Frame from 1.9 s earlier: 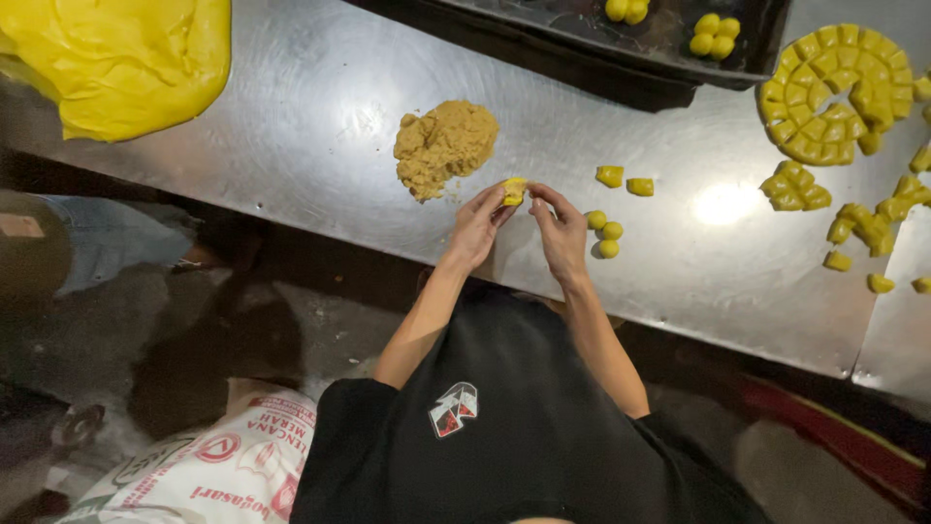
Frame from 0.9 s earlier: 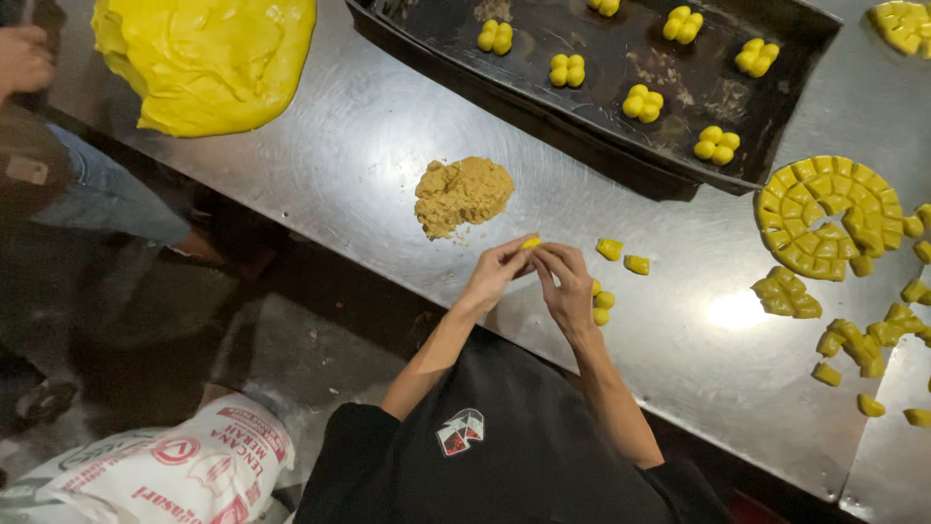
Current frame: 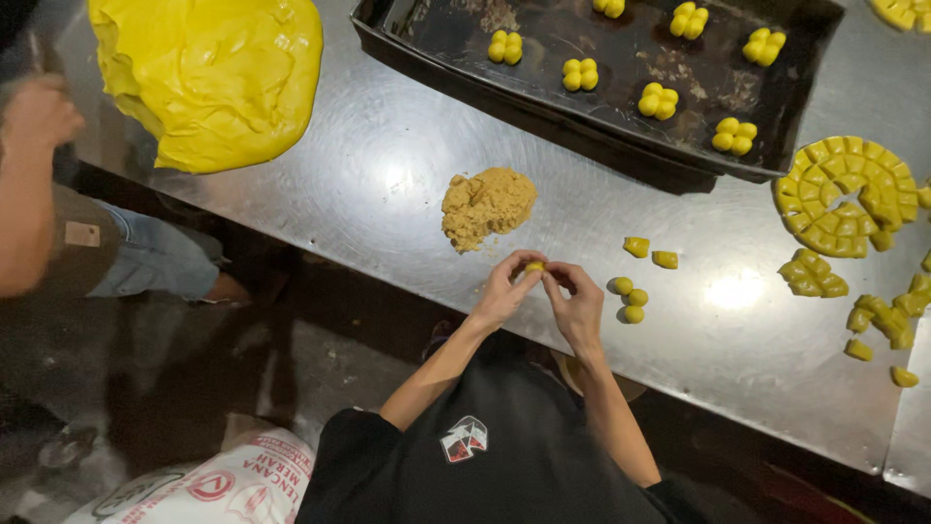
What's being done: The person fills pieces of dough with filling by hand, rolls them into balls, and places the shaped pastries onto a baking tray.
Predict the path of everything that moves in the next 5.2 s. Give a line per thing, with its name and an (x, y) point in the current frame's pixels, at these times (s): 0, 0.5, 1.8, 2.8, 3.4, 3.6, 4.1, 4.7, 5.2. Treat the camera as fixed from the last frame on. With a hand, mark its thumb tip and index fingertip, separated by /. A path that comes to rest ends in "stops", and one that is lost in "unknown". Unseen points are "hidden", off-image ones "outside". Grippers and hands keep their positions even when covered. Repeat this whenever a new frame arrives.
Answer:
yellow dough piece: (534, 268) (528, 273) hidden (649, 312) (643, 300) (649, 296) (650, 287) (473, 24) (459, 27)
cluster of yellow dough balls: (631, 298) (631, 298) (631, 298) (670, 295) (659, 295) (662, 291) (653, 280) (473, 17) (461, 19)
left hand: (540, 275)/(542, 261) (495, 265)/(495, 248) (503, 261)/(508, 253) (629, 307)/(634, 277) (619, 306)/(640, 276) (626, 302)/(642, 274) (655, 292)/(661, 281) (476, 37)/(476, 25) (496, 62)/(481, 28)
right hand: (544, 275)/(550, 264) (531, 292)/(527, 281) (553, 266)/(557, 260) (661, 339)/(673, 325) (636, 304)/(648, 282) (640, 303)/(649, 280) (670, 304)/(673, 292) (648, 287)/(652, 286) (691, 305)/(722, 299)

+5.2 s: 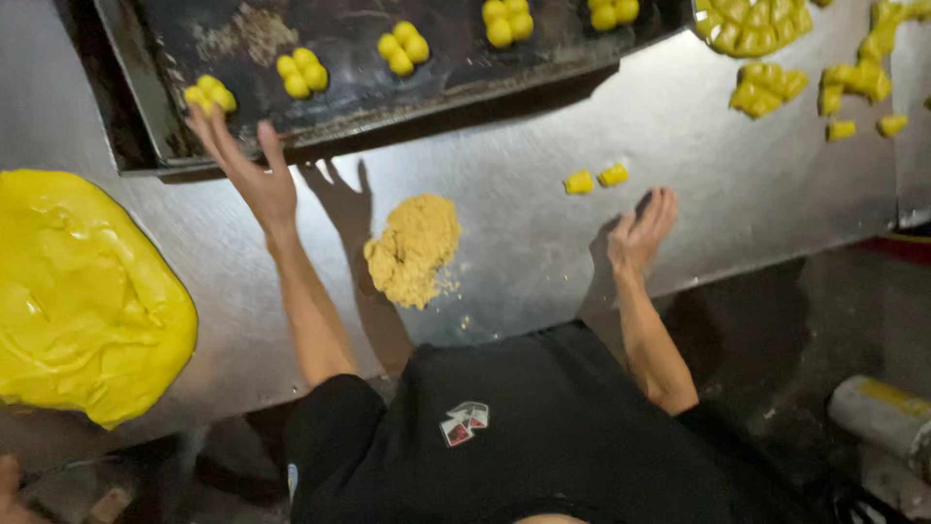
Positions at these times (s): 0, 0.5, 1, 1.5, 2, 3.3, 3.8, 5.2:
mound of tan filling: (413, 249) (413, 249) (413, 249) (413, 249) (380, 251) (367, 251) stops
yellow dough piece: hidden hidden hidden hidden hidden (713, 113) (588, 220) (321, 307)
yellow dough piece: hidden hidden hidden hidden hidden (737, 120) (613, 210) (530, 182)
left hand: (264, 124)/(213, 101) (404, 289)/(392, 268) (428, 331)/(428, 314) (373, 302)/(371, 285) (351, 245)/(347, 218) (439, 287)/(431, 268) (569, 244)/(564, 223) (327, 314)/(321, 303)
right hand: (629, 214)/(656, 191) (640, 233)/(645, 209) (570, 233)/(595, 208) (514, 275)/(525, 245) (403, 312)/(420, 282) (723, 114)/(735, 114) (603, 215)/(605, 208) (359, 246)/(349, 236)

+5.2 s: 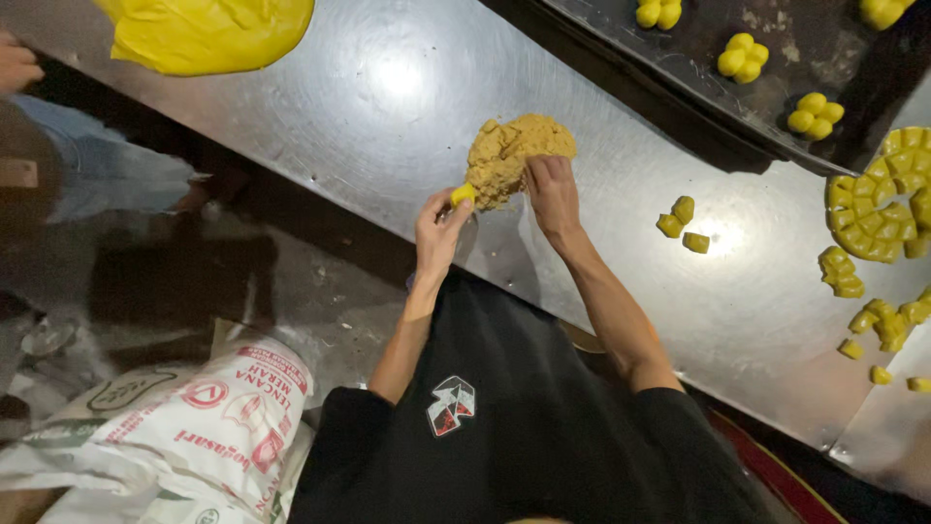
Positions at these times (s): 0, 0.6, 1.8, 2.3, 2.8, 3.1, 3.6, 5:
yellow dough piece: (463, 195) (592, 190) hidden (635, 285) hidden hidden hidden (625, 251)
yellow dough piece: (684, 210) (684, 210) (684, 210) (684, 210) (684, 210) (684, 210) (684, 210) (483, 228)
left hand: (466, 204)/(462, 193) (581, 197)/(585, 199) (618, 291)/(621, 293) (605, 286)/(610, 264) (573, 254)/(577, 244) (577, 248)/(581, 240) (641, 250)/(647, 244) (486, 236)/(480, 221)
right hand: (527, 172)/(527, 158) (600, 216)/(611, 196) (648, 324)/(651, 313) (610, 302)/(619, 287) (606, 291)/(610, 288) (651, 282)/(657, 279) (653, 292)/(659, 293) (501, 220)/(499, 210)

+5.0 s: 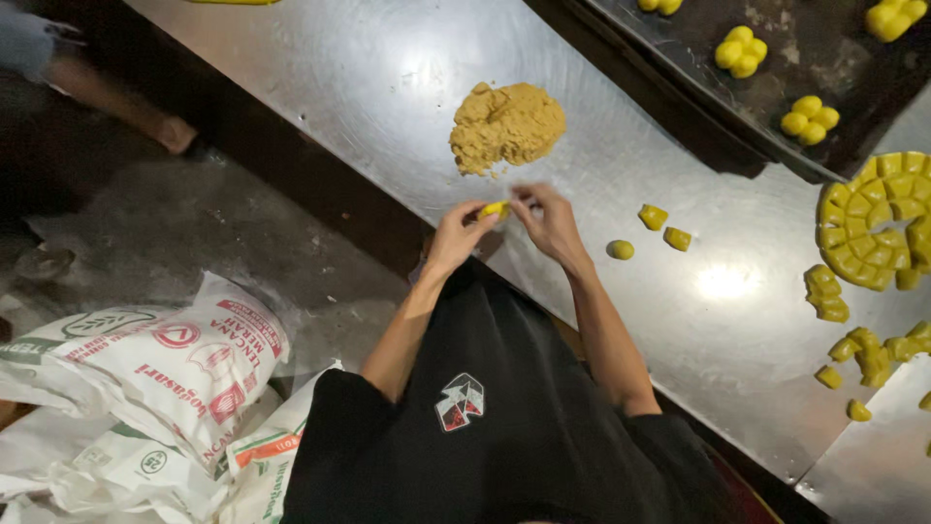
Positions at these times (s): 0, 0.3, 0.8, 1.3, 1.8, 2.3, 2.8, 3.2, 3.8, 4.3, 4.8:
yellow dough piece: (653, 215) (653, 215) (653, 215) (653, 215) (653, 215) (653, 215) (653, 215) (653, 215) (653, 215) (648, 206) (633, 177)
yellow dough piece: (493, 210) (442, 170) (506, 134) (653, 216) (674, 309) (691, 337) (662, 338) hidden hidden hidden hidden
left hand: (494, 220)/(491, 206) (455, 190)/(451, 180) (500, 150)/(506, 154) (606, 216)/(613, 219) (606, 270)/(616, 271) (629, 290)/(638, 291) (589, 277)/(603, 261) (543, 241)/(551, 233) (528, 212)/(534, 207) (629, 205)/(633, 189) (615, 171)/(608, 158)
right hand: (512, 205)/(512, 196) (496, 149)/(500, 119) (554, 145)/(555, 140) (623, 248)/(643, 226) (642, 298)/(650, 285) (649, 321)/(658, 312) (612, 327)/(624, 321) (629, 295)/(635, 298) (643, 314)/(643, 317) (658, 292)/(664, 295) (660, 278)/(664, 280)

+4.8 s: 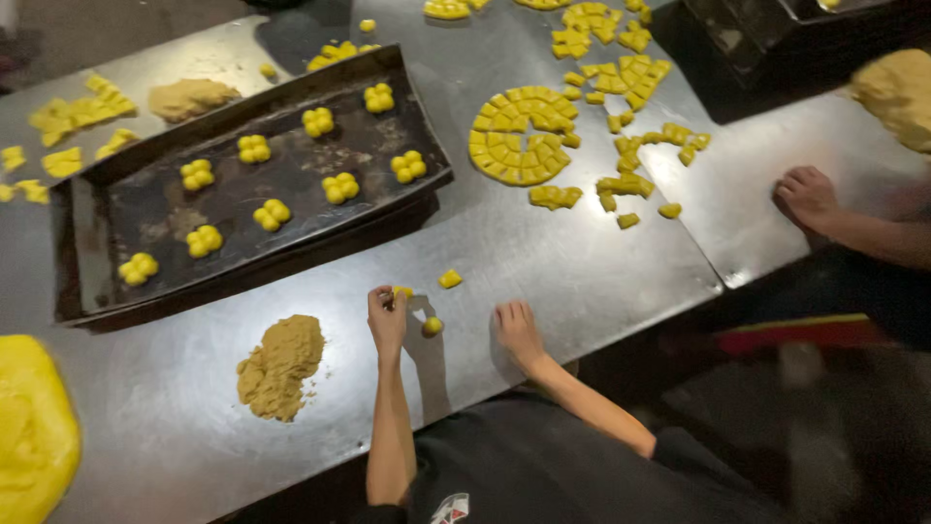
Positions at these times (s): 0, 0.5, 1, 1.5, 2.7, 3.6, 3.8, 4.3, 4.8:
yellow dough piece: (402, 293) (390, 323) (392, 339) (353, 339) (239, 384) (343, 321) (355, 320) (376, 340) (402, 347)
yellow dough piece: hidden hidden (465, 317) (445, 290) (422, 297) stops
left hand: (400, 294)/(390, 292) (393, 326)/(388, 317) (391, 345)/(392, 334) (358, 345)/(357, 336) (259, 384)/(262, 379) (353, 327)/(360, 316) (350, 324)/(360, 316) (381, 348)/(384, 327) (401, 347)/(416, 339)
right hand: (501, 309)/(504, 308) (512, 314)/(515, 307) (458, 326)/(463, 310) (446, 301)/(443, 280) (277, 320)/(270, 312) (358, 323)/(355, 314) (372, 332)/(380, 309) (386, 338)/(384, 328) (406, 353)/(405, 343)

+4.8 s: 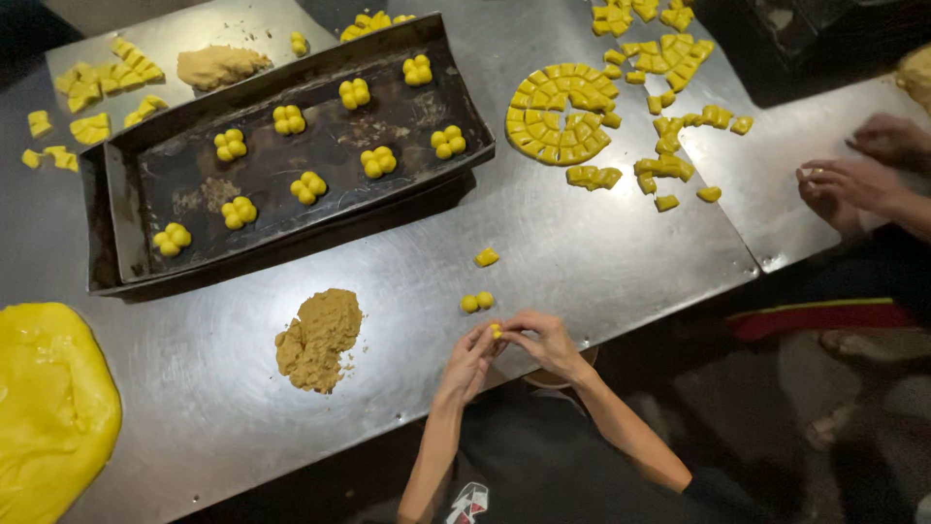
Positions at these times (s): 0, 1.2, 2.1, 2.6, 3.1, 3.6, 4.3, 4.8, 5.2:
yellow dough piece: (496, 332) hidden hidden (504, 333) (506, 294) (495, 292) stops
yellow dough piece: (486, 258) (486, 258) (486, 258) (486, 258) (486, 258) (455, 267) (270, 377) (341, 310) (394, 301)
left hand: (486, 332)/(498, 324) (397, 352)/(396, 335) (423, 328)/(424, 318) (429, 323)/(431, 314) (484, 253)/(483, 240) (457, 268)/(451, 258) (278, 379)/(282, 373) (345, 308)/(352, 300) (396, 302)/(400, 293)
right hand: (501, 338)/(498, 329) (450, 333)/(451, 327) (471, 315)/(474, 310) (496, 326)/(502, 308) (504, 292)/(516, 280) (464, 278)/(464, 265) (306, 309)/(299, 303) (349, 302)/(343, 293) (405, 316)/(400, 293)

